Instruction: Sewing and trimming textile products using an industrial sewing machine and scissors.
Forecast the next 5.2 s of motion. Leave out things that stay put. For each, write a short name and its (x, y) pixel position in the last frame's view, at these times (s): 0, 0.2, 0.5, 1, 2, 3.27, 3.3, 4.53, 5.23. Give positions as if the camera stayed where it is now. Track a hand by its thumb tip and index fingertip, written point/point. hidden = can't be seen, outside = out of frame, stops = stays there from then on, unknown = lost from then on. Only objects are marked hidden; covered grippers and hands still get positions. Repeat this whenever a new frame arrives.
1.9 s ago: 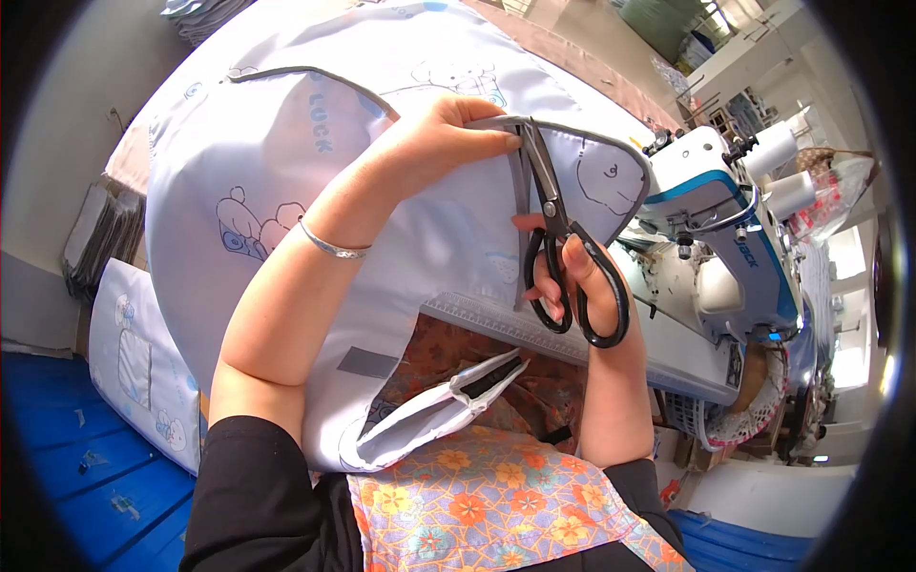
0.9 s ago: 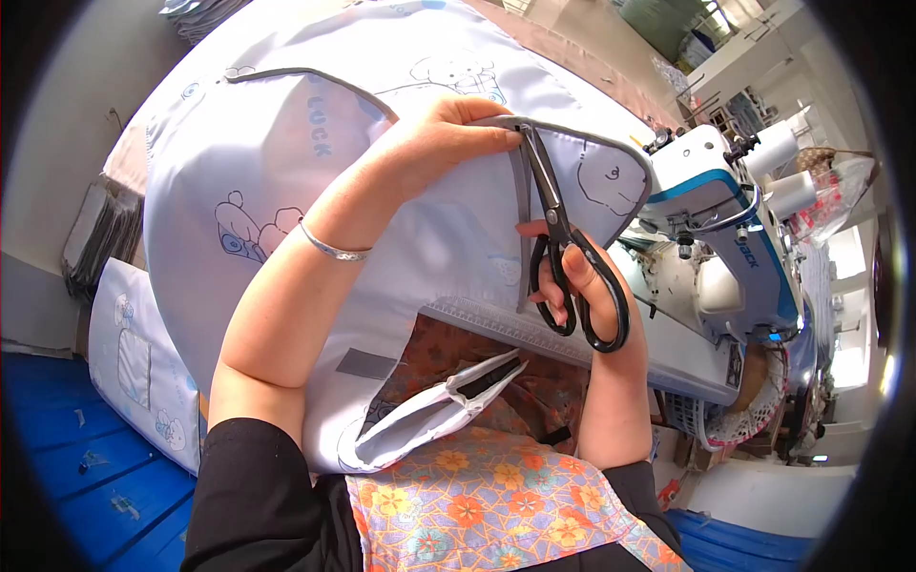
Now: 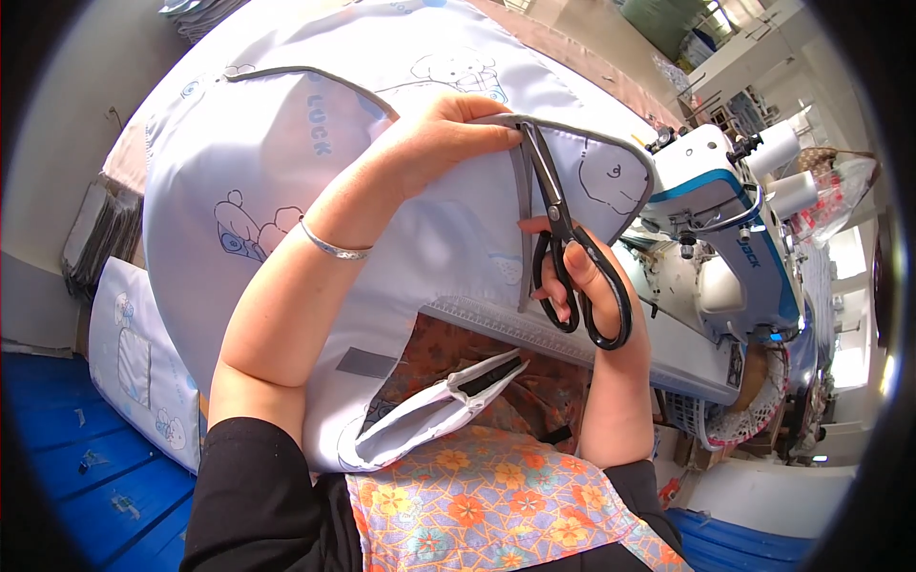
black tailor's scissors: (564, 233) (564, 231) (556, 230) (564, 234) (563, 229) (562, 229) (562, 228) (675, 355) (693, 342)
pale blue printed fabric cover with gray trim: (365, 217) (363, 217) (363, 216) (365, 218) (364, 218) (363, 222) (363, 221) (385, 222) (406, 219)
left hand: (517, 142)/(523, 129) (517, 141)/(521, 131) (515, 142)/(519, 132) (512, 140)/(517, 133) (519, 139)/(525, 135) (517, 144)/(519, 136) (516, 143)/(519, 137) (447, 183)/(447, 129) (283, 177)/(287, 144)
right hand: (573, 240)/(527, 230) (568, 237)/(526, 226) (554, 248)/(526, 225) (571, 253)/(530, 227) (578, 246)/(527, 227) (566, 235)/(532, 224) (566, 237)/(530, 224) (650, 360)/(671, 325) (575, 195)/(585, 166)

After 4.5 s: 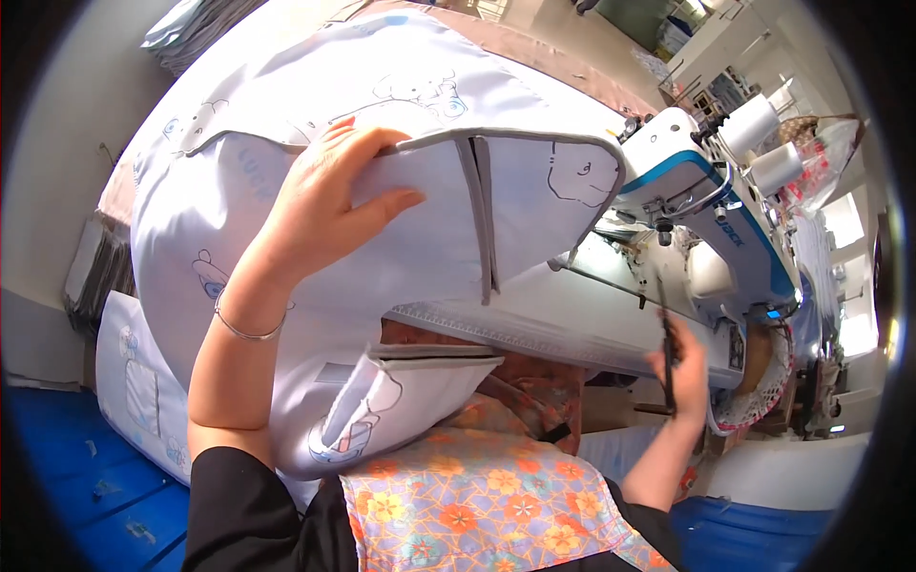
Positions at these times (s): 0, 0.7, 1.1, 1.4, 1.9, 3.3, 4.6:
black tailor's scissors: (667, 343) (687, 329) stops
pale blue printed fabric cover with gray trim: (358, 240) (377, 235) (305, 70) (397, 58) (407, 197) (463, 194) (478, 192)
left hand: (412, 198)/(407, 147) (264, 205)/(263, 175) unknown
right hand: (641, 351)/(661, 314) (540, 195)/(548, 166) (306, 177)/(294, 126) (503, 239)/(486, 223) (572, 298)/(582, 264) (583, 293)/(580, 283) (633, 230)/(635, 226)

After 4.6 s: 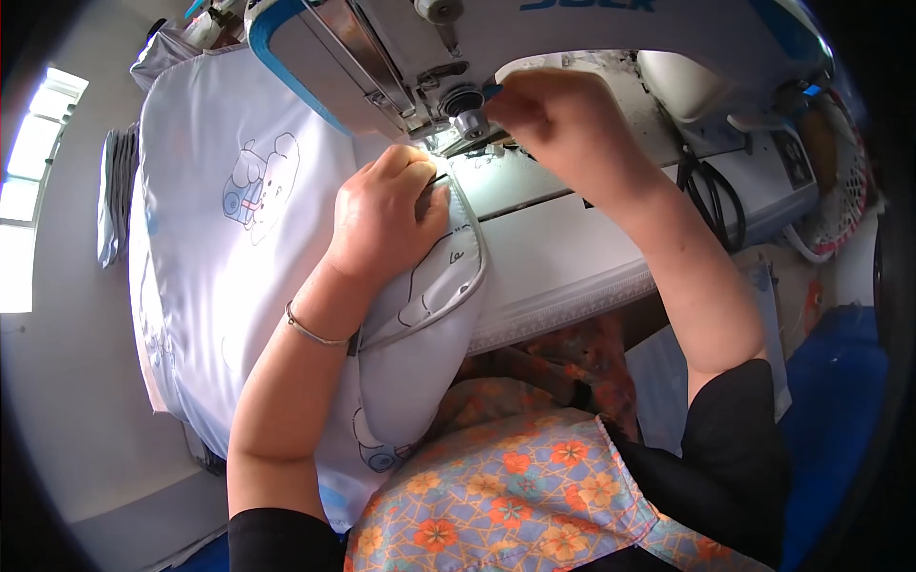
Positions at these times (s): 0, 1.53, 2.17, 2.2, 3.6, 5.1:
black tailor's scissors: (700, 183) (700, 183) (700, 183) (700, 183) (585, 256) (530, 315)
pale blue printed fabric cover with gray trim: (279, 257) (270, 273) (254, 265) (253, 262) (217, 290) (249, 305)
left hand: (438, 191)/(433, 179) (424, 201)/(430, 174) (422, 239)/(433, 181) (421, 237)/(433, 179) (382, 187)/(418, 150) (401, 304)/(406, 295)
right hand: (498, 116)/(501, 105) (483, 211)/(455, 192) (497, 115)/(491, 96) (500, 105)/(494, 85) (647, 267)/(562, 242) (534, 347)/(532, 293)

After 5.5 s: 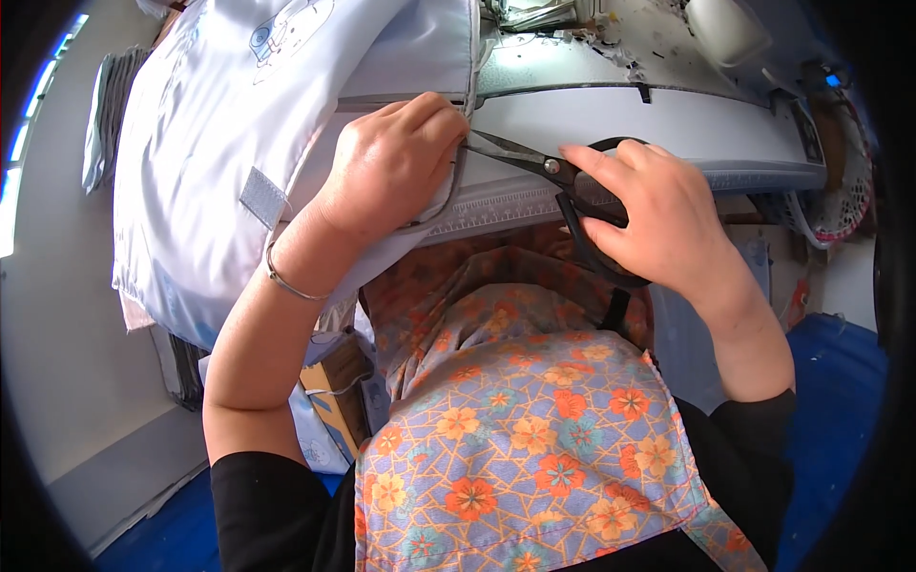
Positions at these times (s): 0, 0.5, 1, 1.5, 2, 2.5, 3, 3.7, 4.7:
black tailor's scissors: (572, 180) (578, 179) (553, 160) (520, 139) (514, 133) (603, 124) (599, 142) (564, 103) (563, 107)
pale blue printed fabric cover with gray trim: (269, 150) (269, 149) (256, 160) (245, 173) (246, 171) (258, 173) (264, 168) (262, 165) (262, 174)
left hand: (451, 137)/(455, 131) (471, 180)/(467, 137) (404, 137)/(426, 109) (392, 117)/(412, 79) (390, 116)/(413, 80) (411, 185)/(437, 147) (481, 79)/(468, 67) (478, 72)/(474, 70) (432, 131)/(437, 99)
right hand: (599, 215)/(575, 151) (599, 208)/(570, 151) (565, 205)/(558, 134) (528, 185)/(522, 114) (525, 173)/(516, 106) (596, 170)/(608, 115) (597, 181)/(603, 131) (608, 132)/(564, 77) (577, 152)/(565, 95)

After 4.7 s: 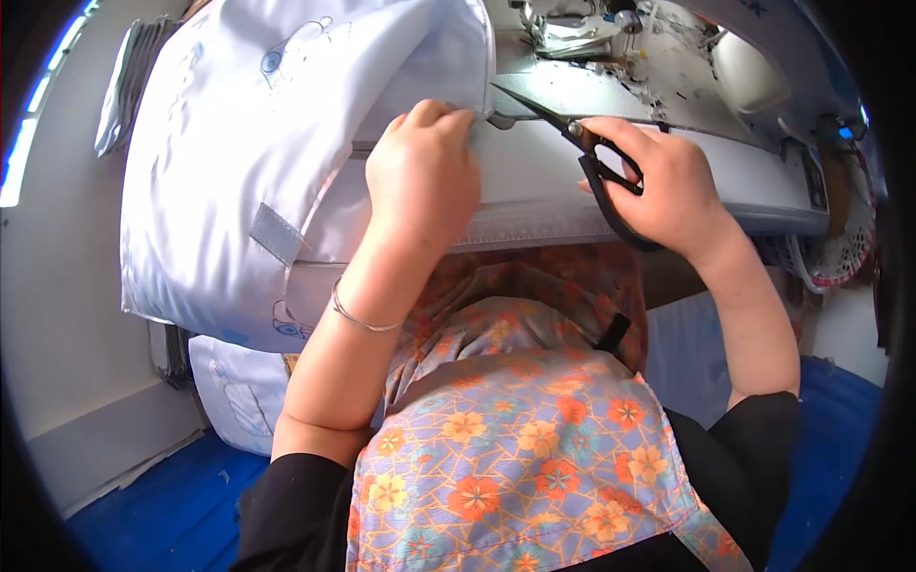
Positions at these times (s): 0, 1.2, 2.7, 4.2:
black tailor's scissors: (587, 139) (537, 129) (612, 152) (583, 158)
pale blue printed fabric cover with gray trim: (286, 164) (262, 174) (299, 167) (291, 179)
left hand: (458, 145)/(466, 114) (409, 108)/(417, 77) (488, 120)/(488, 118) (454, 165)/(460, 129)
right hand: (593, 182)/(589, 126) (558, 160)/(538, 90) (621, 188)/(612, 131) (593, 190)/(583, 136)

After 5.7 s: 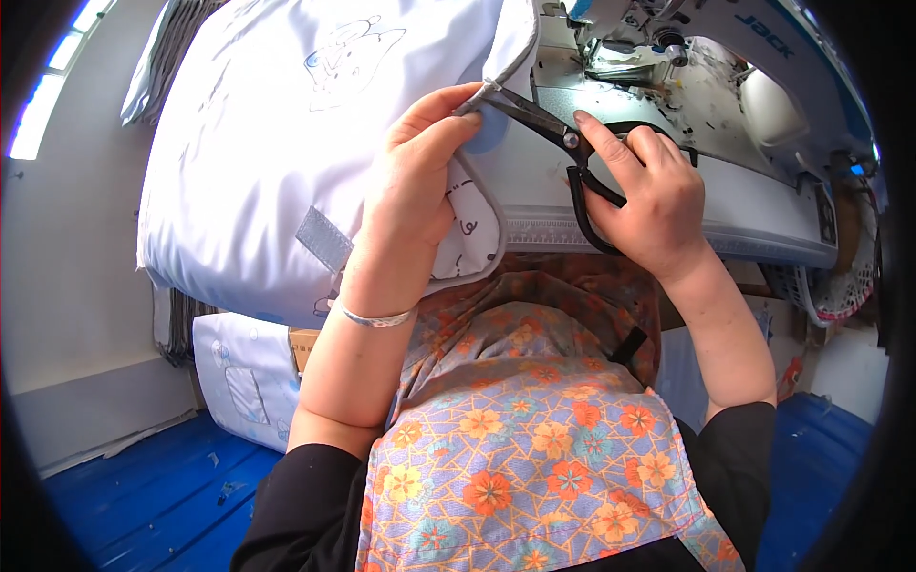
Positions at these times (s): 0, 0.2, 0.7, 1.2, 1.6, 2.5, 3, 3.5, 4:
black tailor's scissors: (581, 149) (577, 145) (649, 152) (736, 149) (744, 161) stops
pale blue printed fabric cover with gray trim: (322, 157) (324, 158) (330, 158) (344, 158) (344, 160) (303, 170) (287, 173) (287, 178) (385, 142)
left hand: (472, 116)/(486, 87) (476, 115)/(489, 86) (512, 132)/(516, 117) (488, 141)/(498, 128) (422, 214)/(441, 193) (418, 323)/(433, 312) (418, 370)/(386, 318) (433, 352)/(426, 289) (552, 158)/(543, 120)
right hand: (595, 175)/(579, 116) (590, 173)/(575, 114) (648, 186)/(654, 128) (733, 168)/(734, 143) (572, 173)/(571, 161) (534, 184)/(521, 169) (495, 223)/(472, 208) (458, 302)/(442, 281) (698, 284)/(693, 262)

